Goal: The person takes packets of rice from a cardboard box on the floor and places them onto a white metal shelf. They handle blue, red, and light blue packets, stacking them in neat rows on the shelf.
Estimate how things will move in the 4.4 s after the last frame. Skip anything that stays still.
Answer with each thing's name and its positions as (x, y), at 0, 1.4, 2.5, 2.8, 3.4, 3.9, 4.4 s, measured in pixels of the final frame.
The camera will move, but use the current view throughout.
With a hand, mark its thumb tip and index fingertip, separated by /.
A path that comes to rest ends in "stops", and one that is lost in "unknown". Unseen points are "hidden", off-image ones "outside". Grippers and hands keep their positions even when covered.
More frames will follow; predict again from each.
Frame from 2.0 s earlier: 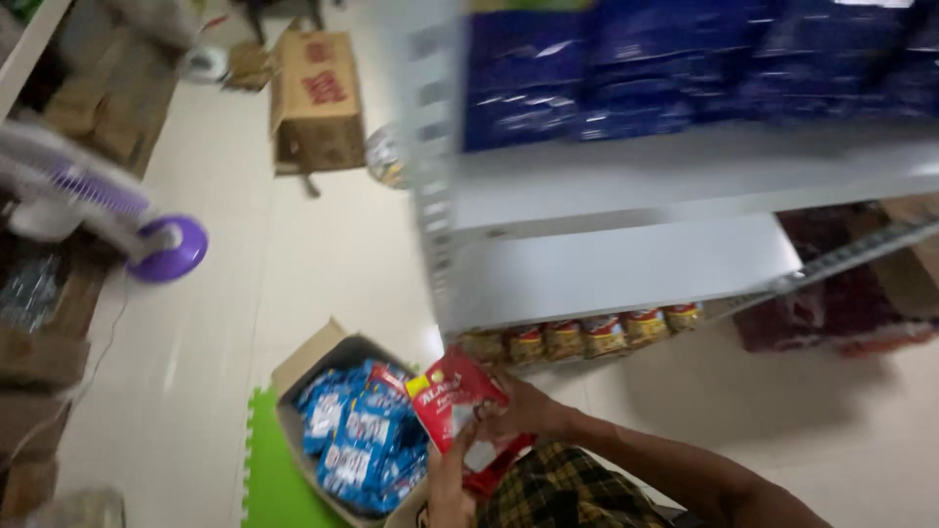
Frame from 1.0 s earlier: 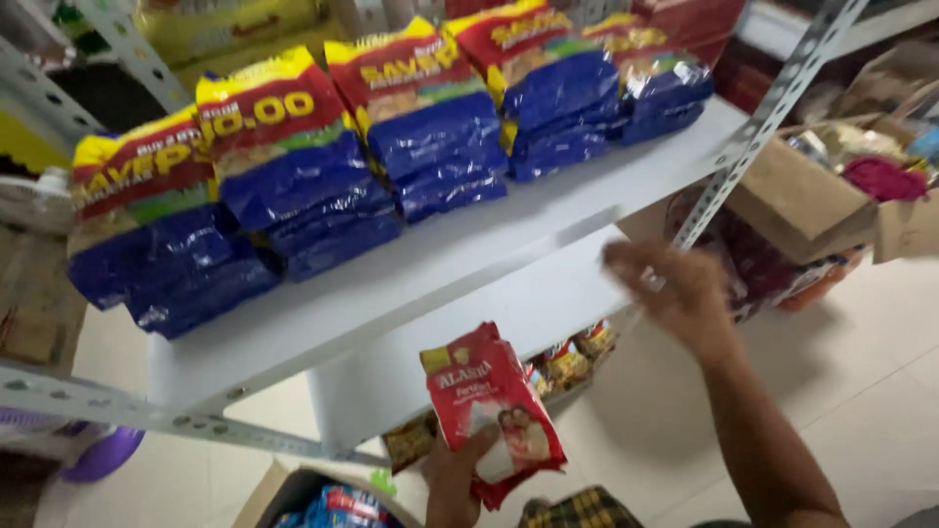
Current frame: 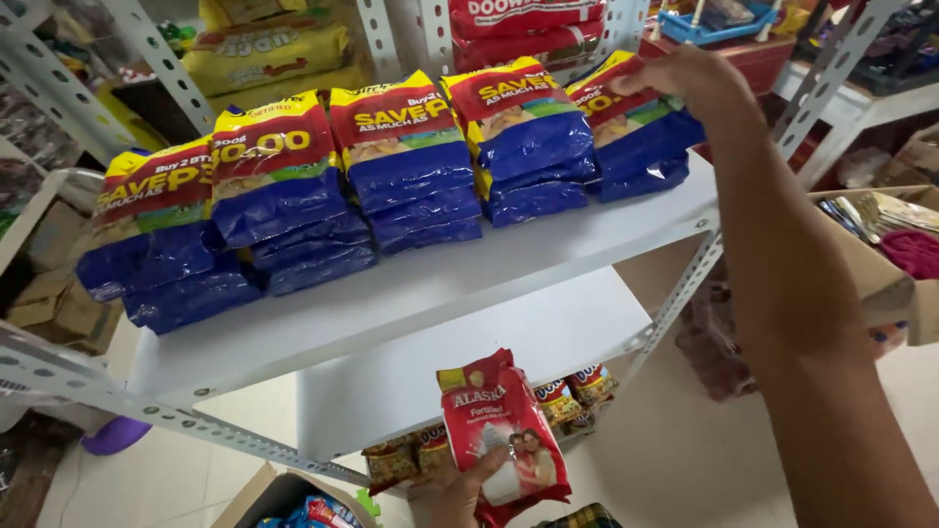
red Alaska milk powder packets: (500, 434) (430, 483) (523, 447) (519, 442) (501, 446) (468, 463) (496, 454)
blue Birch Tree packet marked 30.00: (631, 107) (164, 166) (156, 185) stops
blue Birch Tree packet marked SAVE: (640, 173) (640, 173) (640, 173) (627, 144) (507, 69) (319, 139) (321, 137)
left hand: (503, 454)/(490, 423) (429, 497)/(414, 464) (518, 457)/(508, 431) (518, 456)/(514, 425) (502, 462)/(497, 425) (468, 473)/(466, 438) (494, 466)/(483, 429)
right hand: (616, 95)/(656, 72) (196, 97)/(203, 84) (626, 138)/(664, 127) (632, 122)/(647, 113) (609, 51)/(631, 27) (352, 75)/(366, 64) (369, 92)/(383, 73)

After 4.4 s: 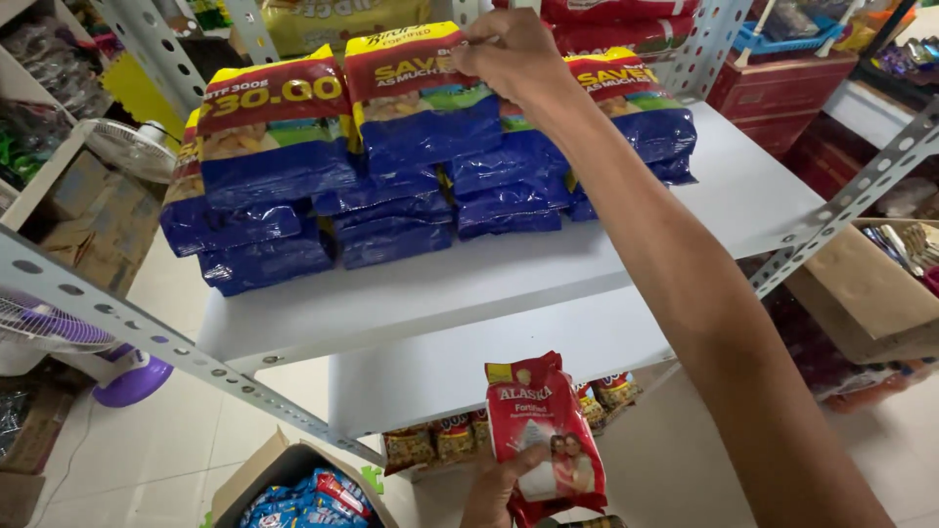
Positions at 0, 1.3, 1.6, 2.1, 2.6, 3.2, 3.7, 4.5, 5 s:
red Alaska milk powder packets: (541, 436) (543, 440) (534, 444) (524, 452) (544, 437) (548, 438) (546, 443) (537, 449) (529, 446)
blue Birch Tree packet marked SAVE: (423, 97) (398, 99) (381, 101) (363, 118) stops
blue Birch Tree packet marked SAVE: (634, 106) (634, 106) (634, 106) (634, 106) (634, 106) (619, 97) (551, 64) (498, 96) (500, 92)
left hand: (541, 447)/(527, 410) (547, 451)/(537, 413) (538, 459)/(529, 417) (523, 460)/(517, 423) (541, 449)/(536, 414) (549, 449)/(542, 416) (545, 456)/(540, 416) (537, 458)/(523, 422) (526, 451)/(523, 424)
right hand: (453, 55)/(465, 36) (436, 59)/(436, 38) (418, 61)/(423, 39) (435, 47)/(436, 34) (617, 77)/(643, 58) (625, 60)/(644, 47) (574, 6)/outside (435, 59)/(451, 56) (601, 85)/(638, 69)

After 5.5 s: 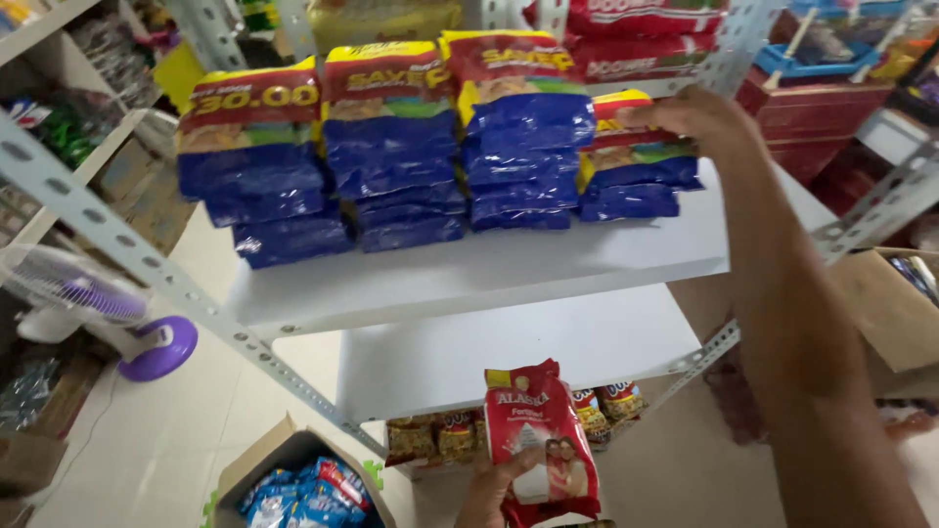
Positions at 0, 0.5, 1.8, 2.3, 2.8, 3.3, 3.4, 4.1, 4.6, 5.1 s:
red Alaska milk powder packets: (537, 443) (553, 404) (514, 358) stops
blue Birch Tree packet marked SAVE: (638, 141) (666, 131) (680, 148) (794, 87) (344, 73) (239, 85) (229, 95) (236, 99) (236, 110) (237, 113)
left hand: (537, 456)/(528, 425) (552, 412)/(543, 393) (654, 224)/(600, 186) (701, 178)/(632, 119) (291, 109)/(273, 103) (184, 118)/(175, 111) (173, 119)/(153, 120) (184, 133)/(159, 133) (169, 138)/(148, 138) (312, 80)/(297, 56)
right hand: (621, 124)/(648, 106) (643, 115)/(654, 114) (642, 114)/(646, 100) (748, 3)/outside (411, 17)/(391, 1) (313, 37)/(334, 12) (301, 44)/(315, 13) (311, 44)/(314, 23) (317, 68)/(326, 63) (630, 15)/(643, 20)

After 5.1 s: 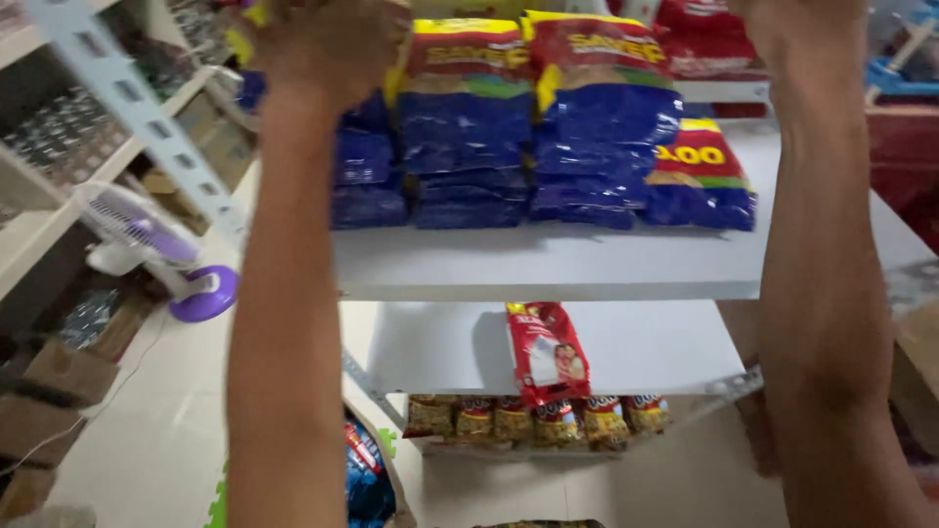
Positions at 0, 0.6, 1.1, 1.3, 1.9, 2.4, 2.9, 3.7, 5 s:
blue Birch Tree packet marked 30.00: (697, 172) (701, 164) (721, 145) (755, 133) (736, 37) (468, 24) (467, 42) (473, 51) (473, 51)
left hand: (390, 36)/(377, 11) (368, 6)/outside (505, 98)/(501, 54) (592, 157)/(596, 109) (490, 127)/(464, 64) (409, 148)/(324, 58) (425, 134)/(319, 56) (446, 107)/(402, 49) (507, 203)/(492, 94)
right hand: outside (700, 144)/(739, 161) (737, 114)/(747, 100) (786, 107)/(812, 86) outside outside outside (628, 34)/(644, 23) (683, 138)/(708, 61)

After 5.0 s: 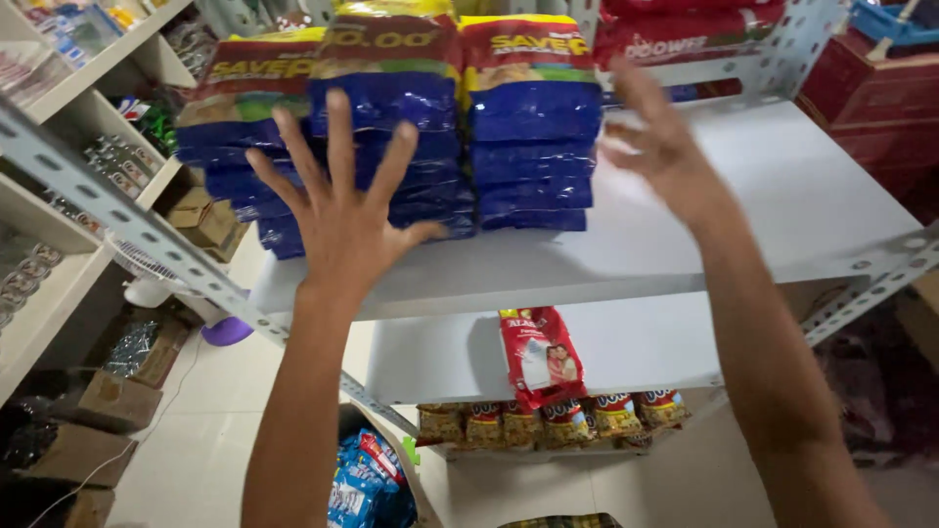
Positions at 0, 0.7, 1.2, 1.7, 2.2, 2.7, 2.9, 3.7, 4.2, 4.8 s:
red Alaska milk powder packets: (540, 353) (540, 353) (540, 353) (540, 353) (558, 377) (567, 380) (613, 375) (685, 156) (664, 173) (660, 169)
left hand: (444, 225)/(398, 124) (443, 227)/(440, 138) (531, 355)/(493, 326) (510, 352)/(494, 345) (538, 364)/(536, 385) (560, 400)/(543, 380) (592, 407)/(564, 372) (576, 403)/(558, 359) (526, 408)/(517, 382) (543, 386)/(535, 366)
right hand: (608, 143)/(629, 60) (578, 223)/(600, 115) (672, 306)/(670, 296) (589, 342)/(597, 329) (573, 381)/(568, 382) (596, 421)/(590, 374) (644, 420)/(644, 362) (712, 146)/(714, 136) (676, 152)/(681, 98) (639, 161)/(634, 125)

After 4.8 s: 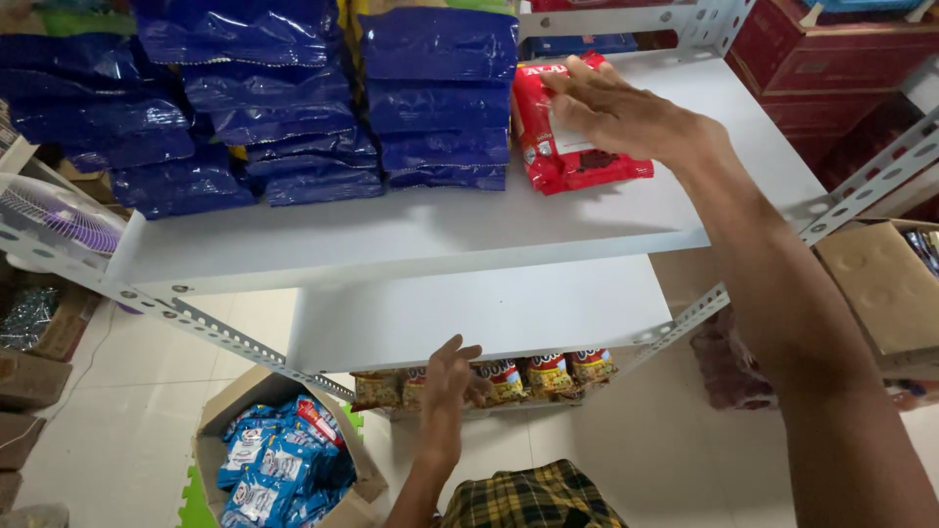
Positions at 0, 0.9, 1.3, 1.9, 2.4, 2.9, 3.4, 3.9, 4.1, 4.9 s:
left hand: (458, 359)/(456, 337) (517, 327)/(508, 284) (573, 218)/(550, 148) (585, 207)/(554, 139) (570, 210)/(538, 159) (579, 209)/(530, 149) (558, 297)/(542, 253) (415, 446)/(392, 427) (406, 482)/(391, 471) outside
right hand: (554, 114)/(553, 74) (594, 145)/(601, 94) (623, 165)/(624, 135) (620, 124)/(608, 104) (582, 95)/(582, 59) (613, 119)/(609, 104) (621, 155)/(625, 113) (499, 340)/(506, 321) (421, 418)/(421, 406) (321, 522)/(308, 517)

